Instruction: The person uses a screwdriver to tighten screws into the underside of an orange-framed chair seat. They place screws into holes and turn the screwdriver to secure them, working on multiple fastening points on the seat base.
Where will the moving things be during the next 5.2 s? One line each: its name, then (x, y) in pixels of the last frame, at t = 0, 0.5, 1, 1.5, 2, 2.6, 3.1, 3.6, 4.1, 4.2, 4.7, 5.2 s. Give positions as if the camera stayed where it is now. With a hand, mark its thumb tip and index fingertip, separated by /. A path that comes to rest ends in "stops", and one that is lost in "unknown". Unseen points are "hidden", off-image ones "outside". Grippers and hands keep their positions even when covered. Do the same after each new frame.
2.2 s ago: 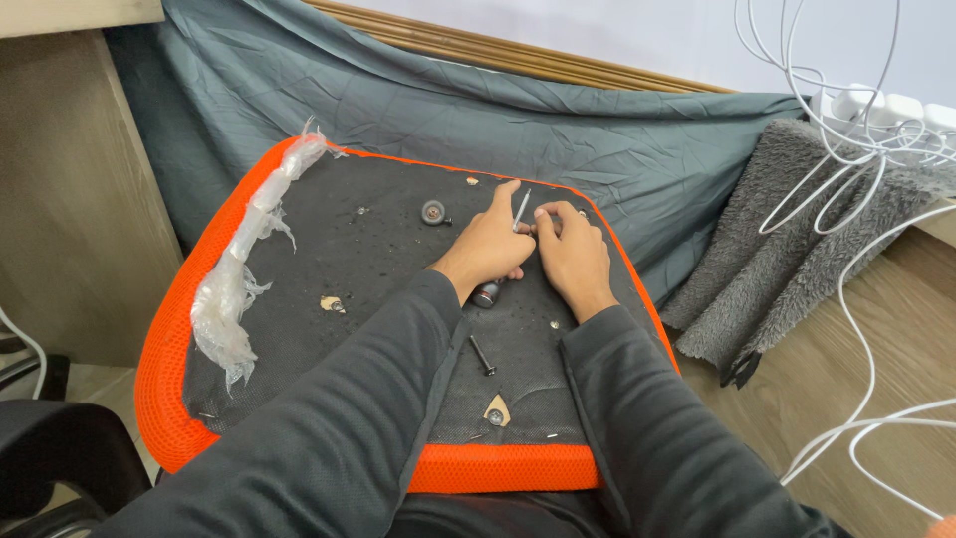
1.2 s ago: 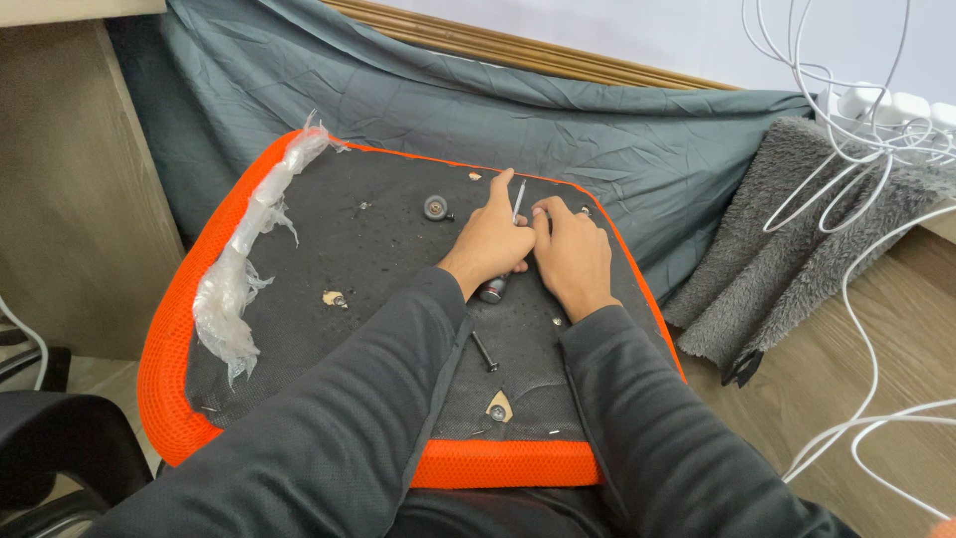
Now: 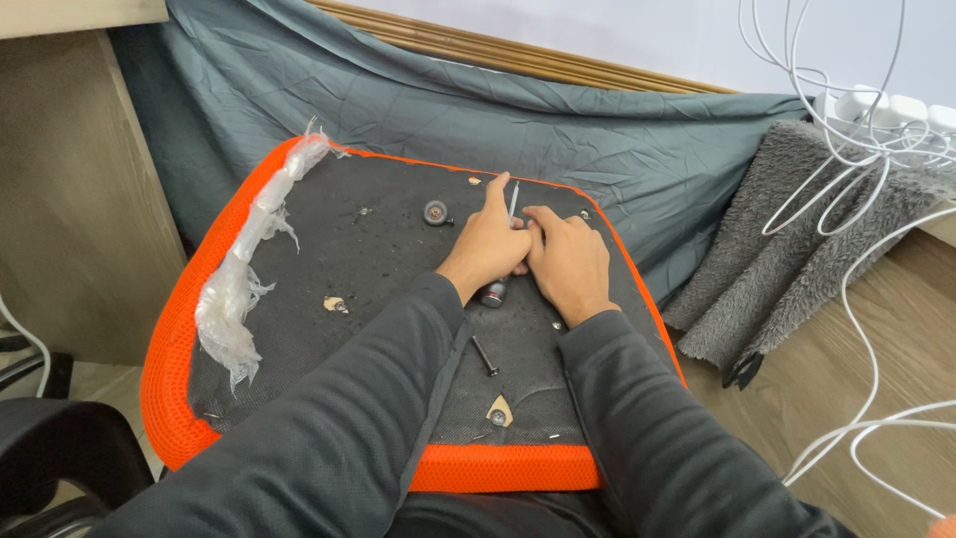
red and black screwdriver: (502, 259) (502, 258) (502, 258) (501, 259) (500, 259) (500, 257) (500, 258) (500, 258) (500, 258) (500, 258) (497, 259) (477, 223)
left hand: (528, 236)/(502, 173) (524, 235)/(499, 172) (526, 233)/(498, 174) (527, 231)/(499, 173) (526, 234)/(498, 172) (527, 229)/(499, 172) (521, 230)/(497, 173) (527, 231)/(498, 172) (521, 231)/(498, 170) (524, 231)/(496, 173) (516, 230)/(495, 169) (459, 182)/(444, 160)
right hand: (534, 226)/(532, 213) (535, 225)/(541, 214) (524, 230)/(523, 220) (527, 225)/(528, 218) (531, 223)/(538, 223) (526, 227)/(529, 215) (520, 236)/(519, 217) (526, 225)/(534, 218) (520, 231)/(529, 210) (525, 227)/(537, 214) (527, 230)/(532, 212) (499, 251)/(504, 196)

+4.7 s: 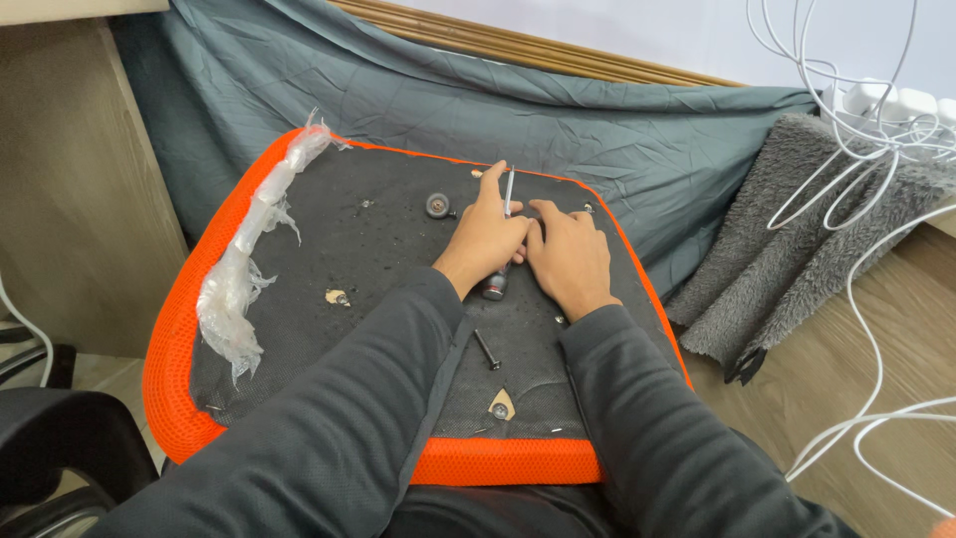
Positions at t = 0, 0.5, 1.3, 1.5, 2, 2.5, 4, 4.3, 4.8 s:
red and black screwdriver: (500, 253) (481, 217) (548, 191) (557, 192) (564, 198) (605, 158) (584, 144) (588, 142) (576, 141)
left hand: (519, 224)/(498, 161) (462, 175)/(447, 153) (409, 170)/(410, 145) (446, 219)/(440, 175) (456, 218)/(455, 198) (520, 230)/(520, 195) (541, 219)/(540, 212) (548, 216)/(541, 210) (551, 221)/(537, 212)
right hand: (530, 224)/(535, 205) (502, 245)/(507, 189) (550, 195)/(560, 189) (561, 191)/(567, 188) (578, 185)/(580, 196) (602, 142)/(607, 149) (562, 160)/(587, 149) (564, 162)/(580, 153) (556, 165)/(575, 159)

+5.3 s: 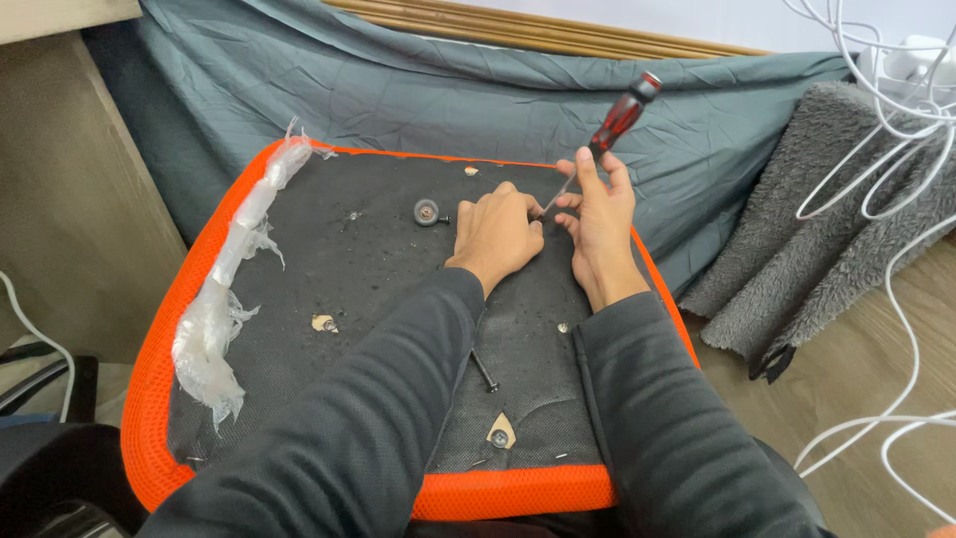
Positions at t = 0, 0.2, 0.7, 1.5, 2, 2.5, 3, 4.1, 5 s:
red and black screwdriver: (606, 139) (621, 166) (651, 205) (640, 208) stops
right hand: (585, 155)/(588, 156) (584, 154)/(582, 163) (632, 168)/(608, 183) (611, 192)/(592, 211) (612, 194)/(593, 210) (613, 194)/(595, 211) (616, 189)/(595, 211) (609, 191)/(594, 215) (613, 180)/(602, 208)

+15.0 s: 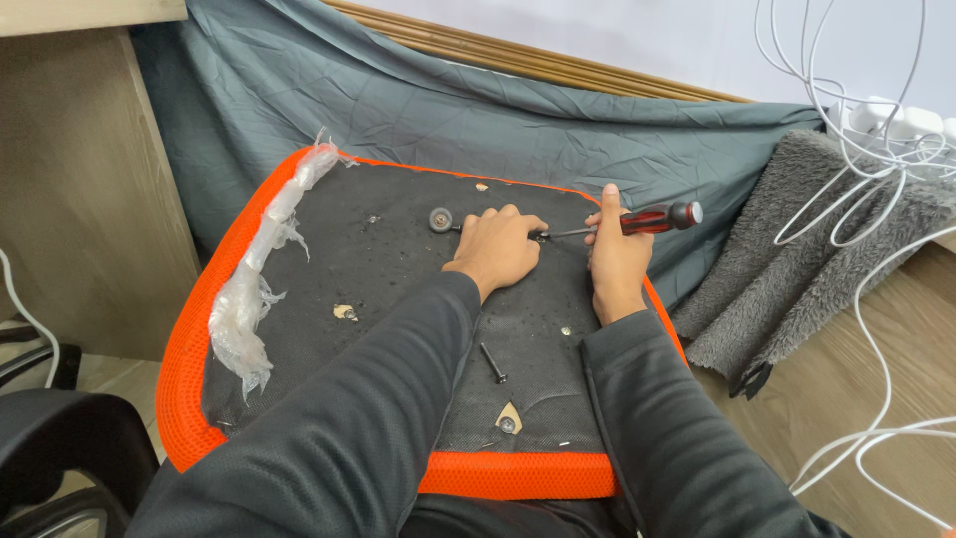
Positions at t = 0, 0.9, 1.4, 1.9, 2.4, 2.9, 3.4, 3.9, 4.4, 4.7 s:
left hand: (532, 248)/(540, 228) (529, 246)/(532, 235) (531, 244)/(531, 231) (535, 244)/(531, 237) (533, 245)/(531, 239) (535, 245)/(531, 234) (540, 228)/(540, 229) (545, 238)/(538, 232) stops

